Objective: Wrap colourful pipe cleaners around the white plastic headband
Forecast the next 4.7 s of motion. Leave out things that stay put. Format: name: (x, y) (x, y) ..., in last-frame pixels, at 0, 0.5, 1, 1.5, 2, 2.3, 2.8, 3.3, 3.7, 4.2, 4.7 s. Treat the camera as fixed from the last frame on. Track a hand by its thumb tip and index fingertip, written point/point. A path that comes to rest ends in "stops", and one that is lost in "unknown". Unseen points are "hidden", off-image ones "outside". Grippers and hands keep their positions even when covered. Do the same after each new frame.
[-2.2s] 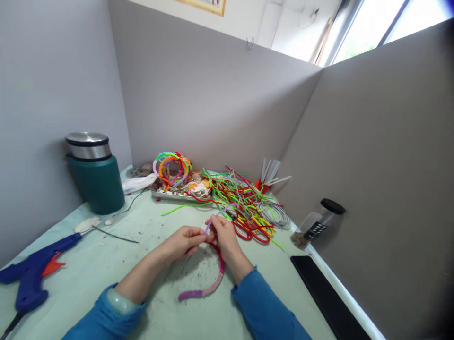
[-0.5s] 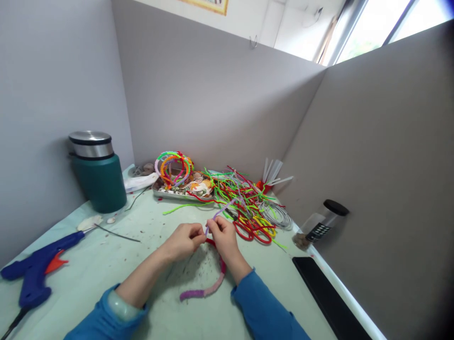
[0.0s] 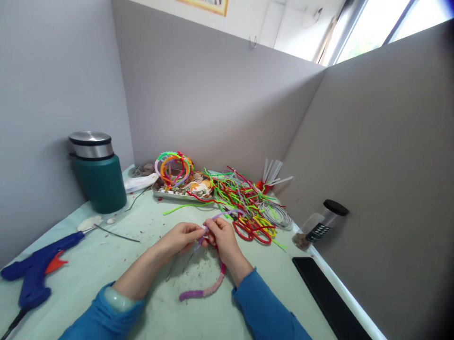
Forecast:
light purple pipe cleaner: (215, 218) (215, 219) (205, 228) (185, 246) (178, 250) (198, 232) (176, 258) (180, 251) (177, 263) (179, 254) (196, 268)
left hand: (207, 230)/(208, 240) (209, 239)/(205, 247) (205, 230)/(203, 240) (204, 228)/(203, 233) (201, 224)/(198, 228) (204, 235)/(205, 242) (205, 226)/(202, 230) (203, 225)/(198, 234) (208, 229)/(203, 243) (206, 233)/(203, 244) (204, 226)/(204, 223)
right hand: (209, 219)/(207, 226) (214, 216)/(211, 223) (211, 217)/(208, 223) (208, 219)/(205, 225) (204, 225)/(208, 236) (208, 224)/(210, 234) (210, 220)/(210, 228) (207, 223)/(212, 233) (209, 221)/(211, 232) (211, 219)/(208, 220) (205, 224)/(206, 230)

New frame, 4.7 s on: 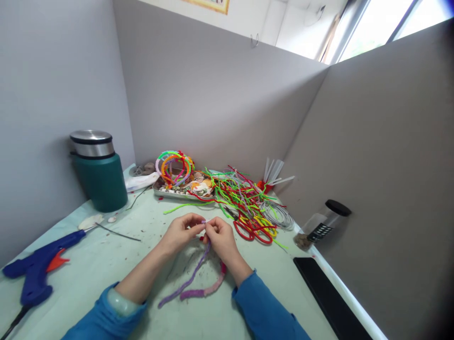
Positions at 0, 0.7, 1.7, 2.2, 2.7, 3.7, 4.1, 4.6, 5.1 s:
light purple pipe cleaner: (197, 267) (200, 270) (210, 273) (218, 273) (220, 273) (222, 270) (229, 266) (235, 263) (228, 218)
left hand: (205, 225)/(205, 223) (203, 225)/(204, 227) (200, 233)/(206, 235) (206, 226)/(204, 235) (205, 230)/(203, 238) (206, 228)/(199, 239) (202, 225)/(194, 235) (205, 232)/(202, 239) (204, 228)/(200, 234)
right hand: (206, 224)/(207, 230) (206, 226)/(206, 231) (210, 227)/(213, 233) (210, 230)/(208, 237) (211, 230)/(213, 236) (209, 225)/(208, 237) (209, 229)/(209, 237) (207, 230)/(211, 239) (214, 218)/(210, 218)

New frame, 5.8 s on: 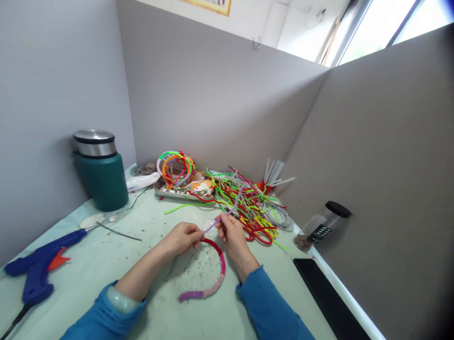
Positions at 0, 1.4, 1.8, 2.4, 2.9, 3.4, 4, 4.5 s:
headband partly wrapped in purple, pink and red: (223, 268) (223, 268) (223, 268) (223, 270) (224, 272) (223, 271) (227, 261) (226, 256)
left hand: (208, 232)/(202, 241) (204, 232)/(200, 238) (194, 239)/(195, 240) (204, 236)/(199, 243) (208, 233)/(200, 241) (205, 237)/(202, 243) (208, 230)/(208, 235) (207, 229)/(212, 230)
right hand: (223, 213)/(217, 219) (206, 222)/(207, 230) (209, 224)/(209, 231) (208, 226)/(210, 233) (207, 228)/(207, 233) (206, 226)/(208, 232) (211, 225)/(212, 231) (210, 225)/(209, 231)

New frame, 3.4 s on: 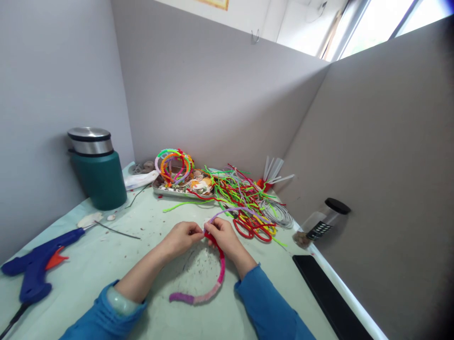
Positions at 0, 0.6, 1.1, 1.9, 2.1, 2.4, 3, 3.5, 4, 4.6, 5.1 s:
light purple pipe cleaner: (235, 209) (234, 206) (230, 208) (219, 222) (218, 225) (206, 229) (204, 230) (202, 228) (207, 243) (212, 241) (216, 241)
headband partly wrapped in purple, pink and red: (223, 268) (226, 258) (225, 254) (221, 249) (219, 244) (216, 242) (217, 246) (217, 244) (219, 255) (221, 254) (220, 259)
left hand: (204, 235)/(201, 241) (207, 228)/(207, 233) (206, 227)/(211, 227) (198, 219)/(199, 222) (197, 217)/(196, 221) (197, 216)/(196, 218) (198, 218)/(198, 220) (198, 219)/(197, 215) (200, 225)/(202, 222) (204, 226)/(203, 225) (203, 226)/(201, 228)
right hand: (205, 224)/(208, 230) (210, 222)/(211, 229) (209, 223)/(208, 229) (220, 209)/(211, 220) (219, 214)/(214, 218) (202, 230)/(201, 226) (202, 229)/(197, 231) (203, 228)/(199, 230) (204, 221)/(203, 225) (206, 224)/(206, 227) (203, 226)/(205, 232)

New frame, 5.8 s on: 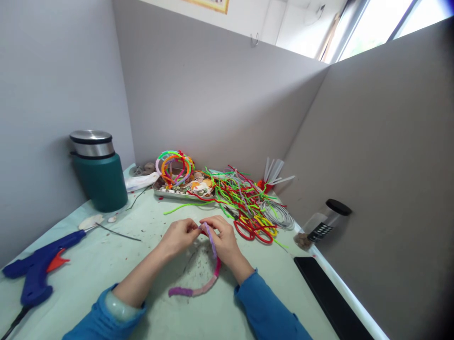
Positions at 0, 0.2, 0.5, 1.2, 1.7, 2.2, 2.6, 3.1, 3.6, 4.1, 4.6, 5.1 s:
light purple pipe cleaner: (214, 248) (222, 247) (239, 210) (224, 206) (217, 214) (205, 230) (199, 229) (196, 231) (196, 227) (203, 223) (223, 218) (231, 244)
headband partly wrapped in purple, pink and red: (219, 264) (219, 267) (221, 261) (225, 255) (222, 250) (216, 244) (215, 241) (219, 243) (219, 247) (218, 249) (224, 256) (226, 255)
left hand: (202, 227)/(197, 235) (203, 227)/(197, 237) (207, 229)/(203, 238) (207, 226)/(208, 224) (202, 220)/(200, 227) (197, 216)/(192, 226) (198, 212)/(193, 224) (200, 215)/(195, 220) (200, 217)/(198, 220) (201, 220)/(200, 220) (209, 227)/(206, 229) (209, 226)/(208, 222)
right hand: (206, 226)/(199, 223) (206, 226)/(201, 223) (218, 215)/(213, 221) (209, 224)/(208, 232) (215, 216)/(208, 229) (196, 238)/(199, 236) (200, 234)/(202, 239) (198, 236)/(197, 238) (198, 233)/(195, 234) (203, 225)/(199, 227) (221, 211)/(218, 218) (214, 220)/(213, 228)

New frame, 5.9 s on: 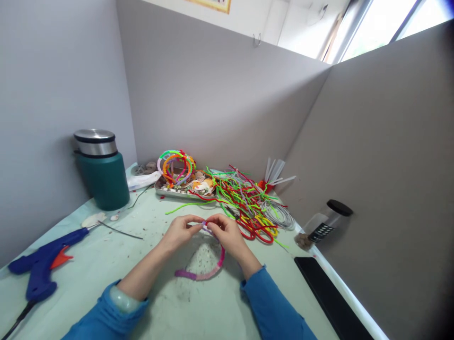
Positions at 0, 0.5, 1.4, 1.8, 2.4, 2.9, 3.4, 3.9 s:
light purple pipe cleaner: (208, 231) (205, 235) (211, 242) (209, 242) (205, 243) (206, 248) stops
headband partly wrapped in purple, pink and red: (223, 254) (222, 260) (223, 261) (223, 262) stops
left hand: (204, 224)/(205, 223) (204, 227)/(203, 229) (204, 231)/(202, 231) stops
right hand: (210, 224)/(207, 222) (209, 227)/(205, 227) (208, 230)/(207, 231) (209, 231)/(207, 233) (208, 232)/(204, 230) (209, 228)/(206, 230) (209, 235)/(204, 226) (206, 235)/(204, 231)

